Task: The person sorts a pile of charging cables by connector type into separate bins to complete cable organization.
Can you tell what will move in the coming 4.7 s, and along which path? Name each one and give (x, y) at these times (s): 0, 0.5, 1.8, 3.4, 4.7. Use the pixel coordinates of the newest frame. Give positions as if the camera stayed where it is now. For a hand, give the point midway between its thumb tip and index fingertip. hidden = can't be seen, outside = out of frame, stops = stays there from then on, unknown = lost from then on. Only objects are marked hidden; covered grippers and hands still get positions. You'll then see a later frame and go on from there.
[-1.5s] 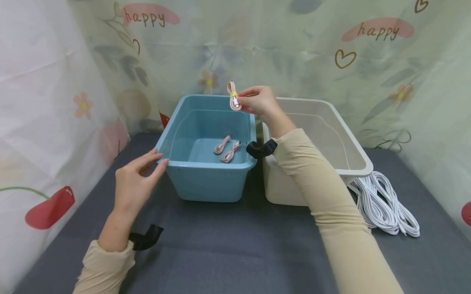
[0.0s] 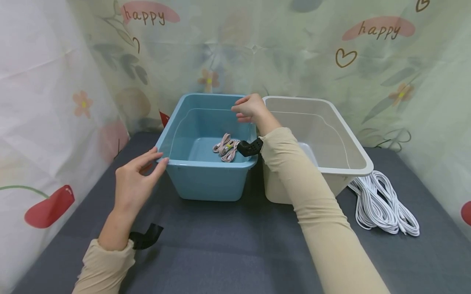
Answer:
left hand: (168, 157) (168, 157) (238, 154) (284, 168) (282, 167)
right hand: (233, 108) (239, 101) (351, 136) (375, 193) unknown

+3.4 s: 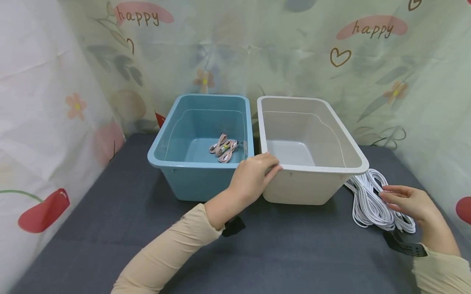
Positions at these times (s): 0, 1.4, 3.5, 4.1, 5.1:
coiled white cable: (374, 202) hidden (379, 125) (350, 111) (315, 108)

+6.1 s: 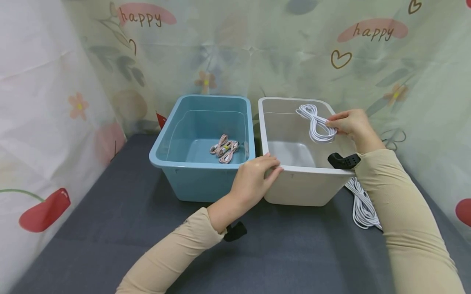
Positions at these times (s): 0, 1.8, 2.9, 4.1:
coiled white cable: (315, 122) (305, 156) stops
right hand: (320, 124) (338, 121) (381, 156) (365, 197)

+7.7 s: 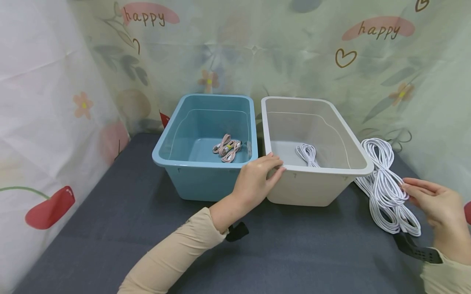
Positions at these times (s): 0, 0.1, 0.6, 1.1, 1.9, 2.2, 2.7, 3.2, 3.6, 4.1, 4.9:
thick coiled white cable: (383, 172) (385, 171) (392, 162) (392, 148) (381, 128) (371, 119) (346, 110) (333, 105) (323, 105) (311, 110) (306, 114)
right hand: (395, 182) (396, 181) (405, 172) (407, 160) (397, 139) (387, 132) (361, 120) (346, 113) (335, 111) (323, 113) (315, 115)

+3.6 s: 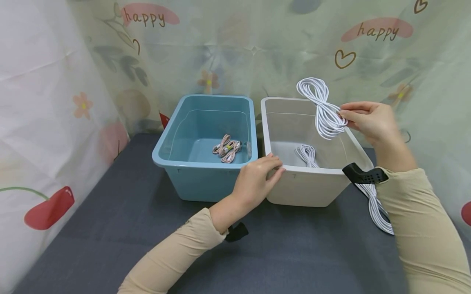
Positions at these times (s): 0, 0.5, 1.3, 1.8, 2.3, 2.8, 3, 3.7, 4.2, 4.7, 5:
thick coiled white cable: (322, 106) (311, 111) (305, 115) (304, 120) (301, 124) (292, 153) stops
right hand: (334, 112) (322, 114) (314, 116) (313, 119) (309, 121) (309, 117) (309, 117) (314, 115) (326, 120) (344, 134) (356, 143)

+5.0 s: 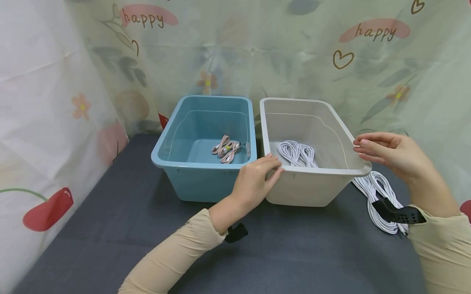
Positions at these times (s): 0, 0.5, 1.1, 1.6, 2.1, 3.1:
right hand: (354, 143) (374, 158) (382, 178) (380, 192) (376, 199) (373, 200)

